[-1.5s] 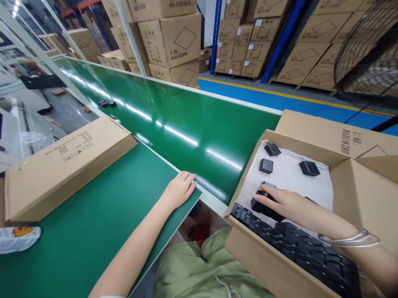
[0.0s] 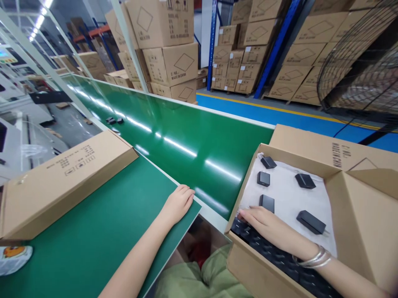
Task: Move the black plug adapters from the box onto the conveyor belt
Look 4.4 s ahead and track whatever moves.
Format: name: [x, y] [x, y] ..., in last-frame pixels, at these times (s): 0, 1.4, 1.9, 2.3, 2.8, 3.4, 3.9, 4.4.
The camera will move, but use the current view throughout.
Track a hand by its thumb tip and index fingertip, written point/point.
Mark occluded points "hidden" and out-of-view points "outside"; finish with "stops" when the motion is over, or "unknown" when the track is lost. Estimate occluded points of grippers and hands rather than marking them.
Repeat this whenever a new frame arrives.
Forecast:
right hand: [240, 211]/[242, 227] [240, 224]/[235, 228] [240, 225]/[233, 225] stops

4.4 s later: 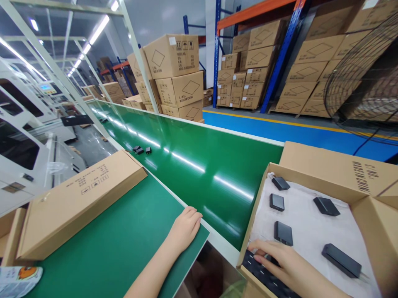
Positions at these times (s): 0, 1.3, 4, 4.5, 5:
bunch of black plug adapters: [142, 150] [142, 150] [143, 161] [157, 165] [165, 188]
right hand: [254, 258]/[245, 257] [254, 259]/[246, 259] [165, 169]/[163, 168] [169, 168]/[173, 166] [183, 181]/[182, 189]

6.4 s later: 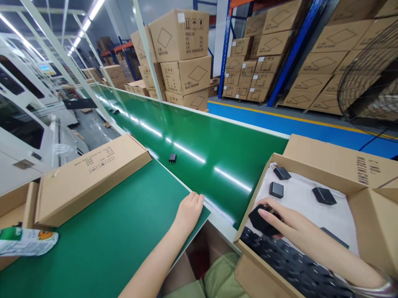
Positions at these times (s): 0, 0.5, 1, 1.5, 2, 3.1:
bunch of black plug adapters: [266, 220] [259, 216] [257, 226] stops
black plug adapter: [173, 158] [173, 158] [173, 158] [173, 158] [173, 158] [291, 249]
right hand: [259, 212]/[255, 212] [264, 217]/[251, 207] [258, 218]/[248, 213] [268, 226]/[248, 215] [237, 185]/[242, 191] [272, 255]/[256, 236]

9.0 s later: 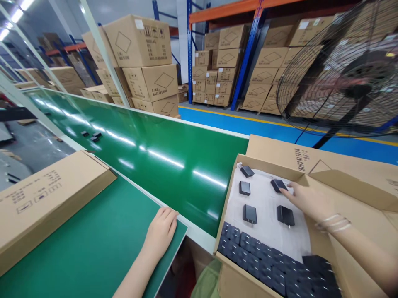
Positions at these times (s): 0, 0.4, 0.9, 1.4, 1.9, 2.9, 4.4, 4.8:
black plug adapter: [279, 185] [283, 188] [283, 192] stops

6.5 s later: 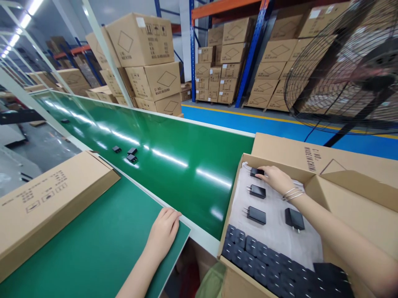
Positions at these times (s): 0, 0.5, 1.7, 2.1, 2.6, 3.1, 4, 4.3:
right hand: [256, 174]/[257, 174] [256, 176]/[257, 174] [255, 218]/[258, 213] [254, 218]/[256, 212] [281, 195]/[286, 208] [323, 228]/[347, 255] unknown

